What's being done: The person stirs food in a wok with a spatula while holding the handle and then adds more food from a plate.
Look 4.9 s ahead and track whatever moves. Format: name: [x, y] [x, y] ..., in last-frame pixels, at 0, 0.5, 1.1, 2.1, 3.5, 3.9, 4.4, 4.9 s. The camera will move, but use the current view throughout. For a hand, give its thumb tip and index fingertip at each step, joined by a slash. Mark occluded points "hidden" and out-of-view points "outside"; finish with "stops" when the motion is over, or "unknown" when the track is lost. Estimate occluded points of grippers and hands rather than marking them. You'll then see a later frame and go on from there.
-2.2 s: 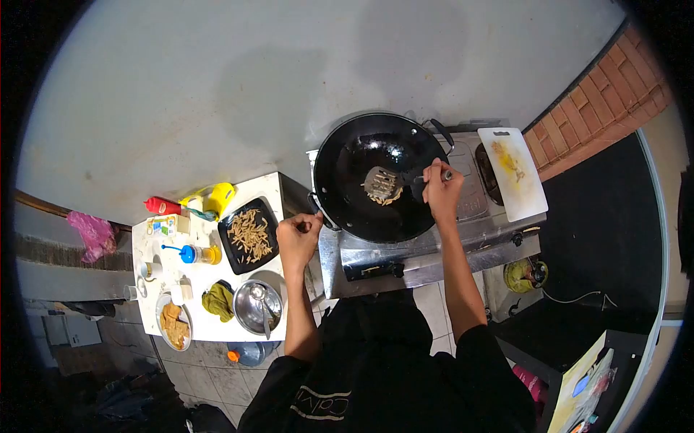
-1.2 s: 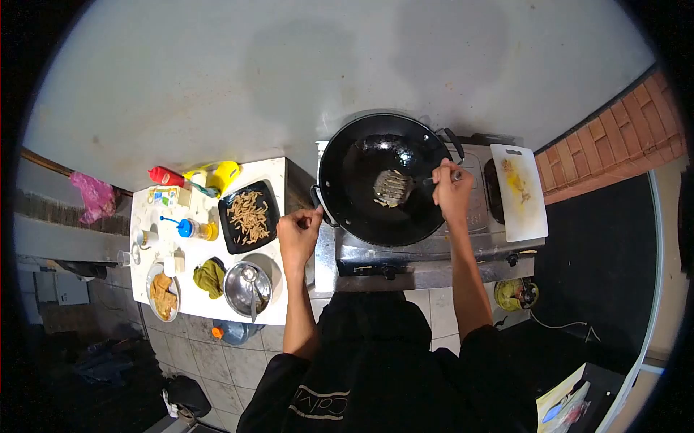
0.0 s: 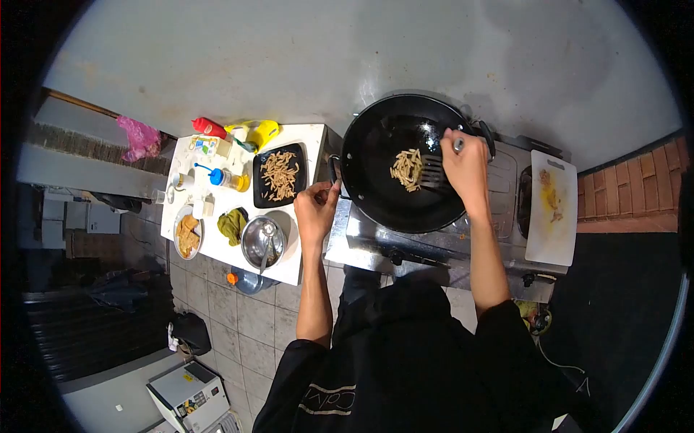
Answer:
slotted spatula: [439, 167] [440, 175] [430, 170] [430, 168] [436, 170] [423, 170] [418, 180] [422, 189]
right hand: [448, 132]/[453, 148] [455, 142]/[463, 164] [447, 140]/[451, 157] [448, 135]/[450, 157] [453, 137]/[451, 157] [450, 136]/[444, 157] [467, 161]/[451, 177] [463, 181]/[446, 197]

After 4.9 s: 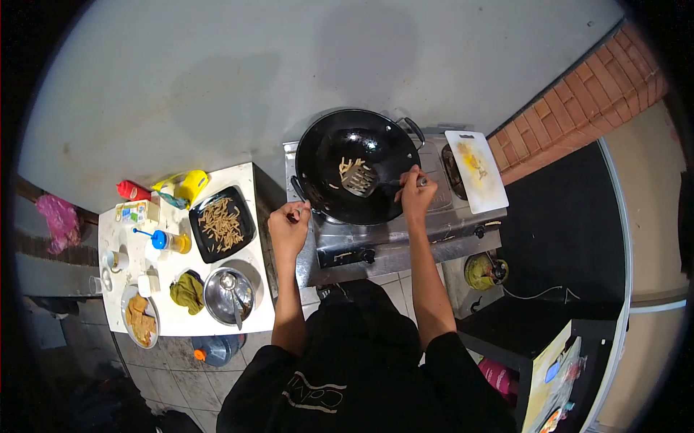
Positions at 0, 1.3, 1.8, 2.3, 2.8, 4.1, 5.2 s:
slotted spatula: [381, 182] [381, 164] [388, 174] [383, 168] [393, 170] [390, 175] [389, 167]
right hand: [414, 164]/[402, 182] [412, 141]/[402, 158] [412, 146]/[407, 166] [412, 144]/[405, 160] [415, 143]/[411, 162] [409, 148]/[406, 168] [416, 145]/[409, 164]

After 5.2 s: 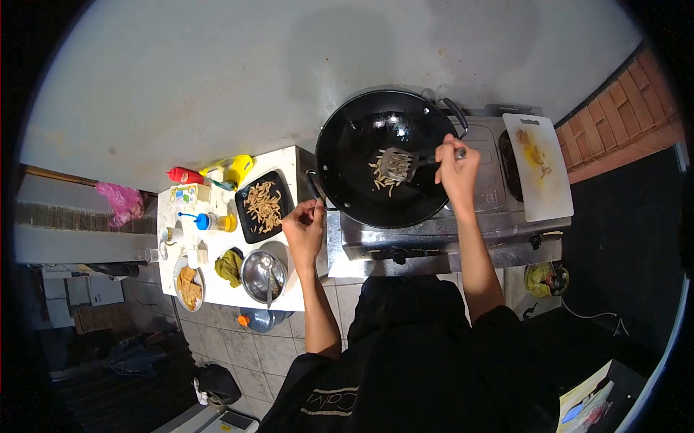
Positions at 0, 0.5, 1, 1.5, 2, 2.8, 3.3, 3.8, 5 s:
slotted spatula: [415, 162] [407, 168] [408, 190] [406, 185] [412, 180] [428, 180] [429, 180] [426, 184] [431, 181]
left hand: [321, 202]/[318, 204] [319, 200]/[316, 204] [299, 337]/[297, 335] [314, 322]/[312, 322] [315, 325]/[312, 326] [320, 331]/[318, 331] [321, 333]/[319, 333] [324, 336]/[322, 336] [334, 351]/[331, 350]
right hand: [449, 135]/[441, 158] [441, 138]/[434, 163] [446, 164]/[433, 187] [448, 158]/[433, 180] [452, 155]/[437, 175] [459, 150]/[448, 172] [461, 152]/[449, 175] [457, 153]/[447, 178] [459, 147]/[454, 173]

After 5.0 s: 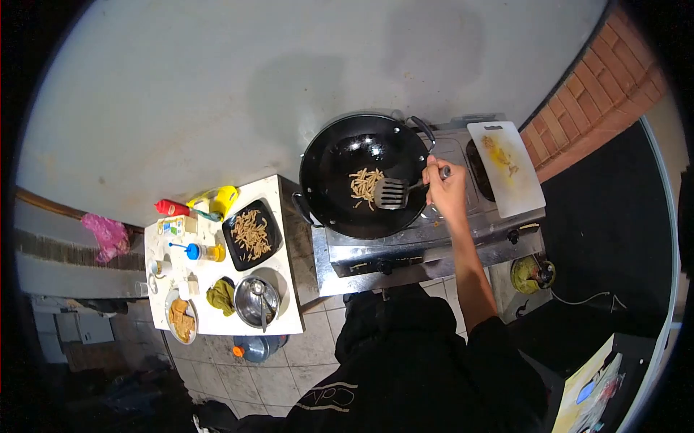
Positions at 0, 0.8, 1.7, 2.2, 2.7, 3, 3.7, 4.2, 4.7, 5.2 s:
slotted spatula: [407, 189] [383, 182] [387, 181] [386, 178] [378, 176] [381, 181] [380, 177] [384, 177] [383, 172] [394, 173]
left hand: [333, 370]/[331, 370] [301, 204]/[297, 211] [303, 205]/[300, 214] stops
right hand: [428, 157]/[426, 181] [410, 160]/[408, 181] [413, 156]/[409, 174] [420, 153]/[411, 171] [410, 151]/[402, 168] [410, 156]/[404, 174] [407, 155]/[401, 177] [411, 152]/[406, 170] [405, 145]/[404, 166] [408, 147]/[411, 168]

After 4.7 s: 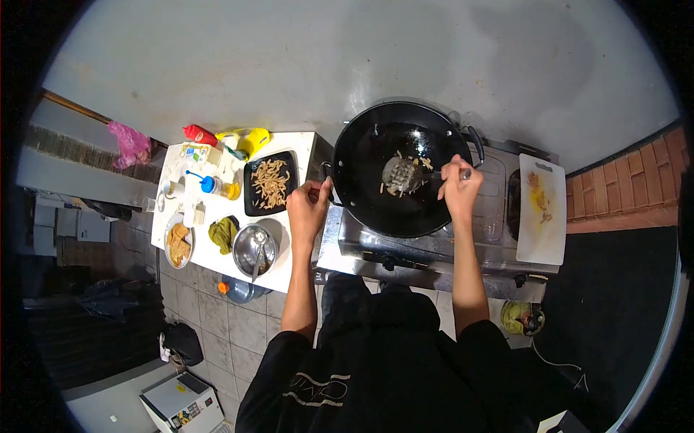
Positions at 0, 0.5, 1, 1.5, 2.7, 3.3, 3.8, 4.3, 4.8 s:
slotted spatula: [422, 173] [432, 180] [426, 162] [398, 170] [415, 188] [409, 181] [413, 183] [430, 181] [426, 180]
right hand: [453, 155]/[444, 175] [456, 160]/[451, 181] [443, 126]/[444, 148] [410, 151]/[416, 160] [457, 176]/[442, 192] [451, 173]/[436, 184] [456, 173]/[440, 185] [472, 170]/[457, 182] [443, 145]/[446, 162]

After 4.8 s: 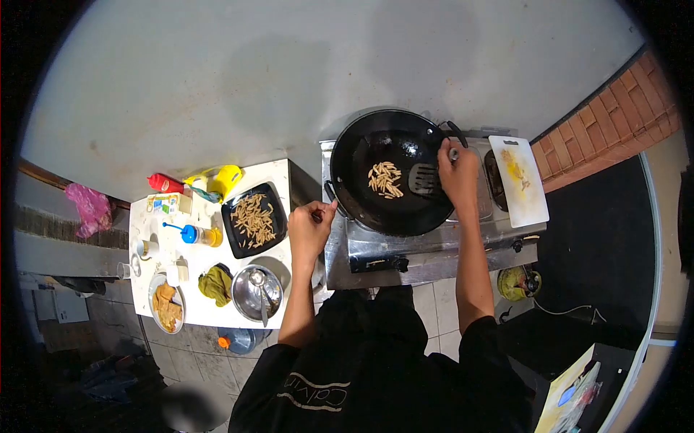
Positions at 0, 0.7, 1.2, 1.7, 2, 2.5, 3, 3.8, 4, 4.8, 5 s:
slotted spatula: [432, 175] [429, 185] [423, 186] [417, 178] [418, 179] [422, 179] [420, 182] [417, 181] [417, 183] [421, 179] [427, 179]
right hand: [442, 140]/[445, 155] [459, 160]/[451, 180] [462, 166]/[448, 181] [455, 158]/[442, 175] [454, 159]/[442, 175] [462, 163]/[447, 178] [460, 166]/[445, 181] [458, 164]/[444, 180] [456, 164]/[443, 181] stops

